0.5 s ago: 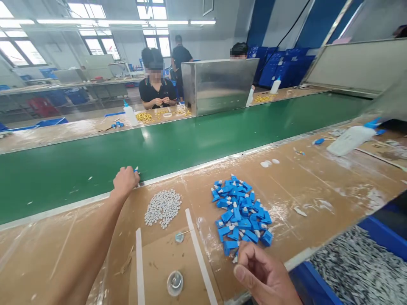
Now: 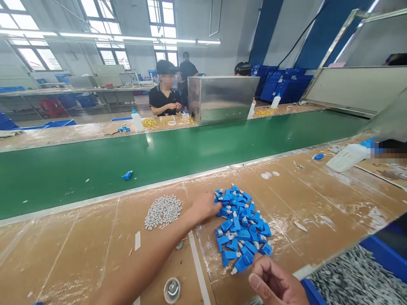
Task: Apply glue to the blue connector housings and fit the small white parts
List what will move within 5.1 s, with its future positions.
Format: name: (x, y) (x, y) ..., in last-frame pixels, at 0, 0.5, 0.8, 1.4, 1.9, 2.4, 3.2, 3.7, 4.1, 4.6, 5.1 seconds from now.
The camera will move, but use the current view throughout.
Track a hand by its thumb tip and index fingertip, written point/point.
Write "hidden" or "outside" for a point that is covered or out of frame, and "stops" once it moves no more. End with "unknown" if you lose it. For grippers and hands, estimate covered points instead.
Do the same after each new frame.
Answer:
blue connector housing: (218, 199) (205, 233) (179, 291) (134, 298) (142, 277) (151, 293) (153, 304) outside (138, 296) (131, 302) (127, 300)
thin wooden glue stick: hidden hidden hidden (178, 256) (182, 292) (185, 278) (176, 278) (174, 283) (183, 286) hidden hidden
left hand: (224, 204)/(217, 200) (207, 232)/(208, 234) (196, 298)/(192, 291) (146, 275)/(148, 278) (146, 266)/(152, 265) (159, 278)/(164, 288) (163, 285)/(171, 299) (161, 288)/(171, 293) (144, 285)/(151, 287) (141, 287)/(149, 296) (138, 284)/(148, 285)

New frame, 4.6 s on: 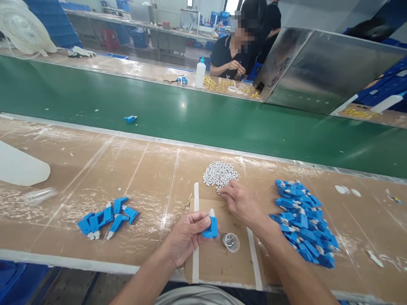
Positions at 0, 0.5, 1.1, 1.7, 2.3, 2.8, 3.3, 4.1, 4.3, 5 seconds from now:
blue connector housing: (211, 226) (207, 220) (219, 228) (222, 236) (221, 239) (223, 241) (232, 250) (168, 141) (158, 125) (158, 125)
small white part: hidden (214, 187) (235, 224) (243, 236) (238, 234) (242, 239) hidden hidden hidden hidden
left hand: (211, 219)/(214, 228) (208, 215)/(212, 219) (227, 222)/(227, 223) (236, 224)/(233, 238) (235, 226)/(233, 237) (241, 231)/(235, 241) (266, 240)/(255, 245) unknown
right hand: (225, 192)/(219, 195) (219, 192)/(218, 197) (239, 223)/(236, 228) (251, 236)/(250, 244) (252, 237)/(241, 238) (254, 242)/(244, 245) (266, 251)/(276, 248) (301, 252)/(308, 266) (321, 244)/(323, 257) (348, 247)/(350, 254)

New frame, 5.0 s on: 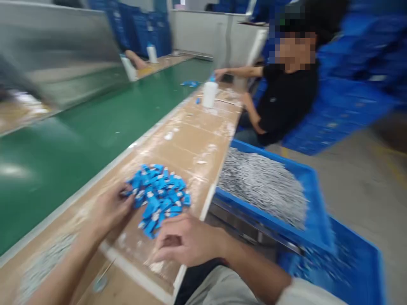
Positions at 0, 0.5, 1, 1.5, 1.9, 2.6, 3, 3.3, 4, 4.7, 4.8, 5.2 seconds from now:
blue connector housing: (127, 191) outside hidden hidden outside outside outside outside outside outside outside outside
thin wooden glue stick: (107, 270) (111, 303) outside outside outside outside outside outside outside hidden hidden hidden
left hand: (138, 196)/(134, 193) outside/(100, 301) unknown
right hand: (157, 265)/(168, 258) (118, 299)/(122, 276) unknown

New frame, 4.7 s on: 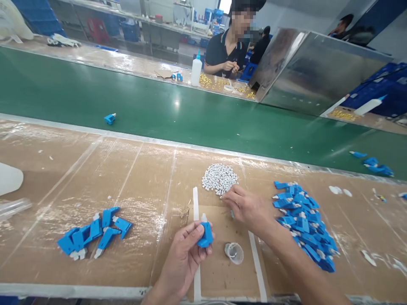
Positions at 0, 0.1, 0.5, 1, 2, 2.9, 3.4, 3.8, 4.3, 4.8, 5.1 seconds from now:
blue connector housing: (205, 234) (205, 233) (204, 234) (219, 234) (221, 227) (221, 227) (246, 231) (242, 227) (235, 227) (239, 229) (241, 230)
small white part: hidden hidden hidden hidden (236, 181) (244, 185) (268, 203) (263, 202) (268, 208) (274, 211) (262, 222)
left hand: (204, 226)/(211, 226) (204, 226)/(211, 229) (203, 225)/(210, 226) (216, 224)/(220, 227) (220, 220)/(222, 221) (220, 217)/(223, 219) (242, 220)/(243, 226) (237, 218)/(240, 222) (231, 217)/(235, 224) (234, 218)/(239, 223) (235, 219)/(240, 227)
right hand: (228, 198)/(223, 201) (225, 198)/(221, 201) (222, 195)/(221, 202) (252, 208)/(244, 212) (240, 181)/(236, 184) (245, 184)/(244, 186) (271, 202)/(265, 202) (266, 201)/(259, 199) (270, 207)/(264, 206) (280, 210)/(271, 214) (264, 221)/(256, 220)

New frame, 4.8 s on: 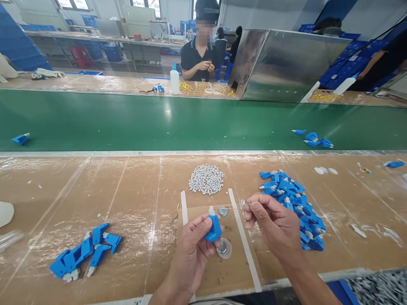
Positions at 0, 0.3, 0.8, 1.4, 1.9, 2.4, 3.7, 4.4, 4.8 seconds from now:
blue connector housing: (213, 227) (215, 227) (222, 231) (227, 249) (226, 253) (224, 251) (157, 127) stops
small white part: (247, 204) (237, 216) (232, 223) (237, 235) (238, 240) (232, 245) hidden hidden hidden
left hand: (212, 217)/(219, 220) (213, 217)/(219, 225) (223, 224)/(231, 225) (229, 230)/(234, 249) (229, 234)/(234, 253) (231, 234)/(230, 253) (188, 146)/(183, 151) (221, 196)/(219, 200) (229, 191)/(221, 202)
right hand: (251, 202)/(245, 207) (237, 215)/(233, 215) (234, 222)/(232, 231) (245, 238)/(240, 241) (246, 246)/(240, 246) (243, 249)/(234, 252) unknown

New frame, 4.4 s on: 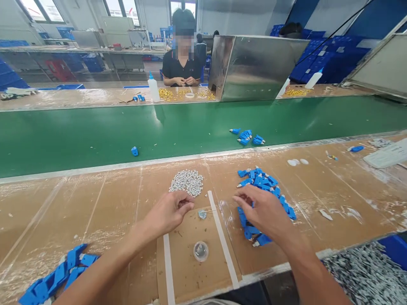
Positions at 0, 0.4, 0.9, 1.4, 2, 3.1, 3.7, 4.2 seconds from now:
blue connector housing: hidden hidden hidden hidden hidden (292, 227) (312, 238) (219, 264)
bunch of blue connector housings: (247, 137) (247, 137) (227, 130) (228, 131) (244, 157) (253, 176) stops
left hand: (194, 204)/(194, 208) (197, 199)/(193, 210) (210, 146)/(207, 151) (223, 144)/(223, 131) (246, 170)/(237, 154) (257, 162)/(253, 164) (326, 298)/(312, 276) (215, 256)/(216, 242)
right hand: (236, 195)/(235, 197) (256, 146)/(259, 146) (224, 145)/(228, 128) (227, 145)/(227, 130) (246, 171)/(241, 151) (287, 225)/(288, 225) (317, 247)/(312, 242) (254, 274)/(251, 257)

